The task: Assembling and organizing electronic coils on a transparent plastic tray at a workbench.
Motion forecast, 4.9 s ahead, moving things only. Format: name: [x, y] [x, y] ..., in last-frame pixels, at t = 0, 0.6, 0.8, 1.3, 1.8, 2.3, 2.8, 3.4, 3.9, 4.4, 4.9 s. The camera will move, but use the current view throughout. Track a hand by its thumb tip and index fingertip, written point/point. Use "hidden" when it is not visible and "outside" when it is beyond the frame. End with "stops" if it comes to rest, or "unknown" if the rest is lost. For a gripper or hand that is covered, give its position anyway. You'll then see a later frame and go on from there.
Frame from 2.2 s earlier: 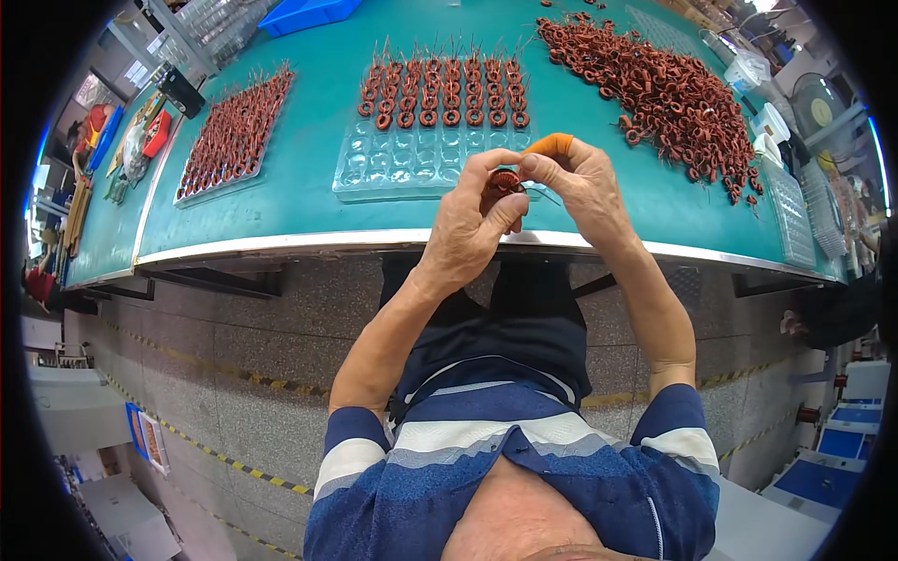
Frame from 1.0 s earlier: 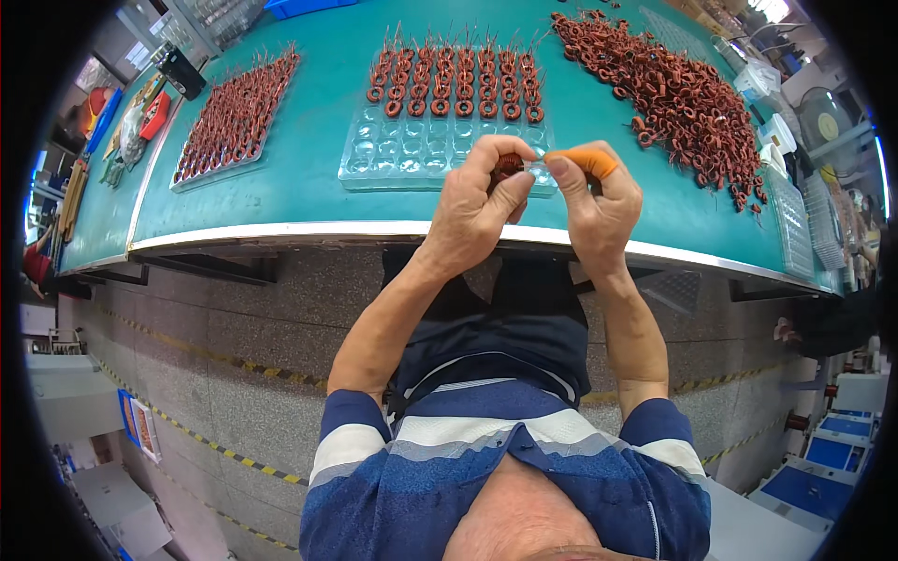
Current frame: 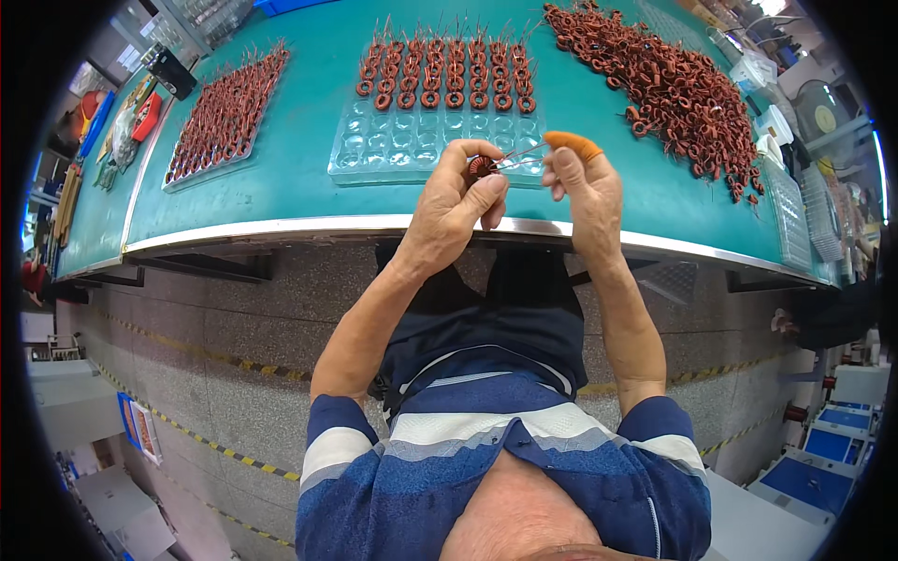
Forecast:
red wire-wound ring coil: [481, 170] [472, 175] [487, 187] [489, 201] [489, 212] [497, 219] [476, 198] [502, 199] [485, 192] [479, 199] [461, 200]
left hand: [500, 176]/[500, 160] [487, 176]/[491, 168] [483, 171]/[501, 187] [489, 188]/[508, 199] [498, 205]/[512, 212] [512, 219]/[518, 218] [488, 197]/[487, 187] [512, 216]/[507, 191] [497, 186]/[508, 183] [491, 192]/[501, 196] [478, 198]/[479, 185]
right hand: [557, 148]/[541, 144] [544, 159]/[520, 162] [530, 172]/[520, 174] [531, 198]/[522, 193] [528, 215]/[529, 213] [532, 195]/[533, 193] [528, 194]/[519, 204] [534, 190]/[530, 202] [513, 182]/[517, 185] [539, 164]/[519, 166] [514, 184]/[518, 171]

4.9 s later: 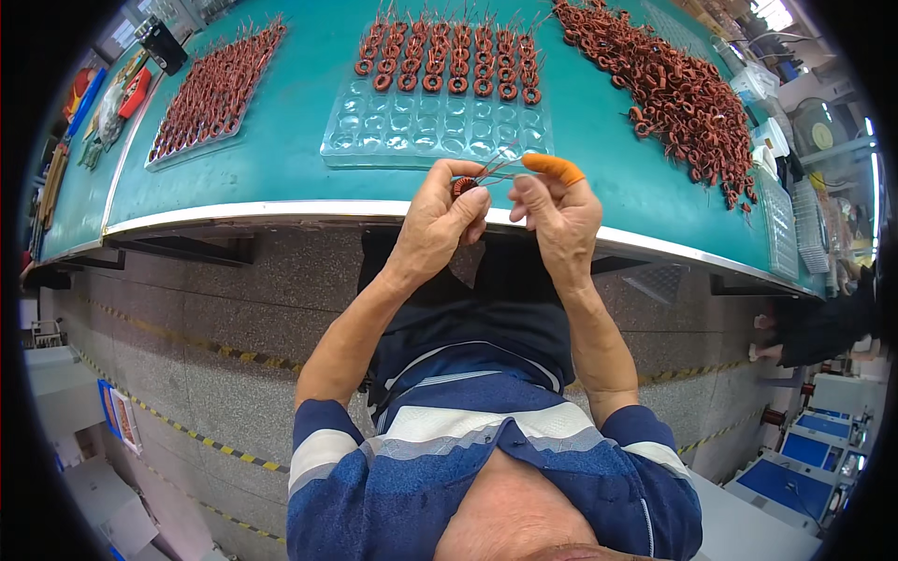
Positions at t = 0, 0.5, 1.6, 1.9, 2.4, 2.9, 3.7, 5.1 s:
red wire-wound ring coil: [464, 188] [419, 87] [361, 82] stops
red wire-wound ring coil: hidden hidden hidden [646, 98] [595, 145] [753, 177] hidden [548, 152]
left hand: [483, 187]/[484, 174] [440, 155]/[432, 135] [428, 157]/[430, 149] [463, 163]/[468, 154] [536, 160]/[544, 136] [497, 189]/[506, 180] [491, 193]/[504, 184] [550, 153]/[562, 161]
right hand: [522, 176]/[526, 163] [441, 66]/[440, 63] [630, 120]/[635, 109] [645, 103]/[648, 92] [612, 146]/[600, 136] [762, 173]/[757, 170] [756, 142]/[754, 137] [581, 137]/[577, 121]

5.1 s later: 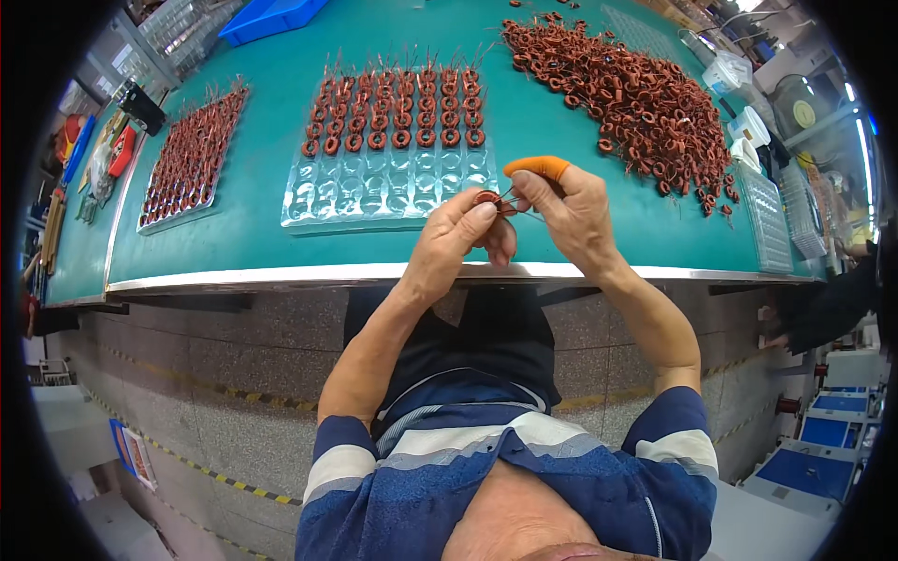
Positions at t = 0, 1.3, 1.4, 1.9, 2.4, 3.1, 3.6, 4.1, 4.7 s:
red wire-wound ring coil: [487, 202] [447, 216] [436, 216] [439, 207] [423, 228] [426, 235] [428, 238] [429, 230] [446, 237]
left hand: [487, 204]/[504, 208] [463, 218]/[465, 206] [456, 213]/[460, 207] [454, 213]/[453, 191] [445, 231]/[445, 209] [437, 233]/[451, 231] [440, 238]/[451, 230] [449, 227]/[448, 217] [460, 254]/[453, 228]
right hand: [518, 183]/[515, 164] [515, 177]/[496, 192] [511, 181]/[493, 197] [485, 186]/[465, 199] [493, 192]/[469, 209] [473, 208]/[476, 191] [474, 222]/[470, 218] [490, 221]/[477, 230] [481, 232]/[479, 235]

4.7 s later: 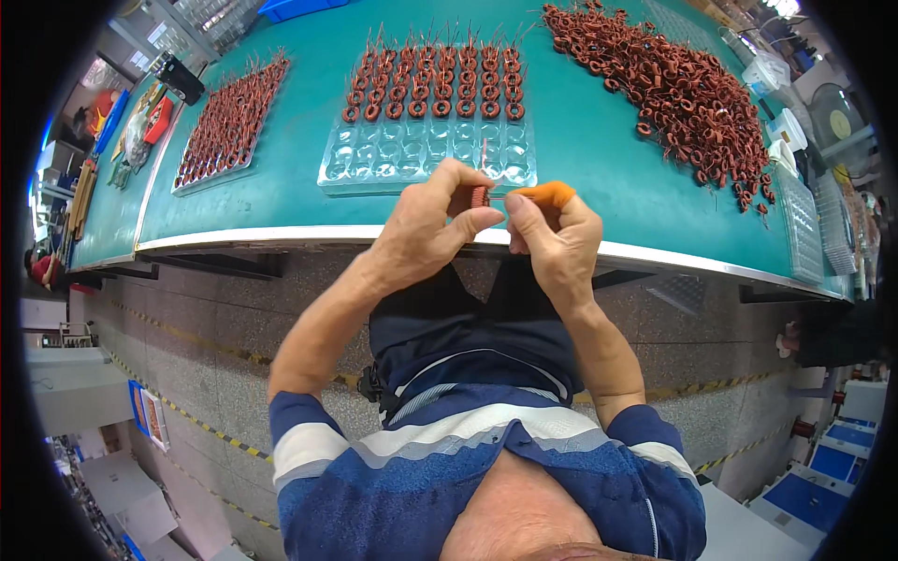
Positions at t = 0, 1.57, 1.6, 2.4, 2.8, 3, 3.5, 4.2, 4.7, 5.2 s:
red wire-wound ring coil: [478, 198] [484, 175] [486, 161] [513, 129] stops
red wire-wound ring coil: hidden hidden hidden hidden hidden hidden [608, 98] [536, 192] [543, 176] [528, 182]
left hand: [492, 216]/[487, 191] [463, 188]/[462, 173] [446, 181]/[442, 163] [413, 172]/[416, 166] unknown
right hand: [514, 195]/[512, 200] [499, 163]/[498, 151] [506, 143]/[505, 131] [549, 90]/[545, 72] [616, 90]/[612, 78] [593, 94]/[592, 80] [612, 88]/[612, 95] [555, 170]/[540, 173] [566, 163]/[547, 161] [558, 180]/[564, 176]

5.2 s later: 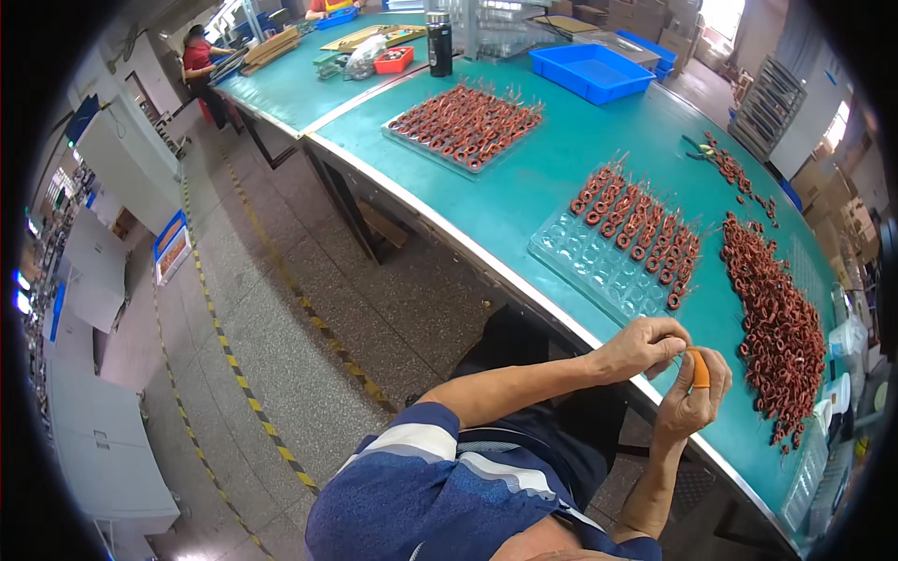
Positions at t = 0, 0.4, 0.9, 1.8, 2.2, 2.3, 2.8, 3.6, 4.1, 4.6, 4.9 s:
red wire-wound ring coil: [671, 345] [664, 344] [627, 312] [627, 344] [625, 356] [625, 364] [619, 330] [627, 351] [621, 338] stops
left hand: [682, 343]/[676, 355] [670, 329]/[668, 342] [639, 329]/[653, 309] [635, 353]/[635, 349] [631, 364]/[635, 366] [636, 376]/[642, 376] [637, 341]/[642, 339] [635, 369]/[639, 350] [637, 346]/[647, 343] [634, 336]/[638, 338] [631, 344]/[632, 346]
right hand: [690, 355]/[695, 355] [694, 342]/[677, 336] [665, 341]/[656, 332] [664, 346]/[651, 347] [662, 364]/[661, 360] [664, 370]/[662, 366] [681, 353]/[674, 347] [655, 361]/[651, 365] [657, 344]/[657, 331] [671, 342]/[662, 334] [672, 335]/[663, 329]

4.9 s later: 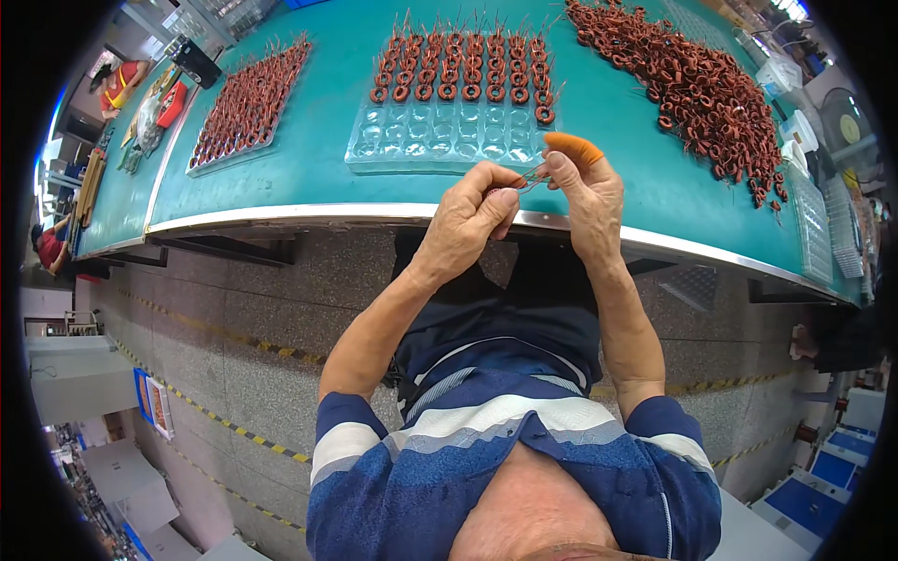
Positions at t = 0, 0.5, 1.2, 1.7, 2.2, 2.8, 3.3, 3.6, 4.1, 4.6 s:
red wire-wound ring coil: [501, 191] [494, 185] [522, 110] stops
red wire-wound ring coil: hidden hidden hidden hidden hidden [626, 139] [611, 117] [593, 132] [593, 164] [568, 167]
small tangle of red coils: hidden hidden hidden hidden hidden [633, 142] [652, 146] [665, 150] stops
left hand: [512, 190]/[519, 190] [497, 182]/[507, 184] [480, 148]/[469, 129] [467, 154]/[464, 138] [468, 156]/[467, 142] [580, 167]/[573, 146] [581, 121]/[576, 119] [587, 116]/[596, 125] [599, 165]/[605, 165] [562, 142]/[577, 154]
right hand: [555, 152]/[544, 152] [559, 145]/[556, 137] [542, 90]/[542, 89] [616, 100]/[626, 84] [646, 137]/[650, 121] [624, 148]/[627, 120] [618, 136]/[625, 111] [603, 161]/[622, 127] [622, 155]/[603, 151] [595, 161]/[598, 155]

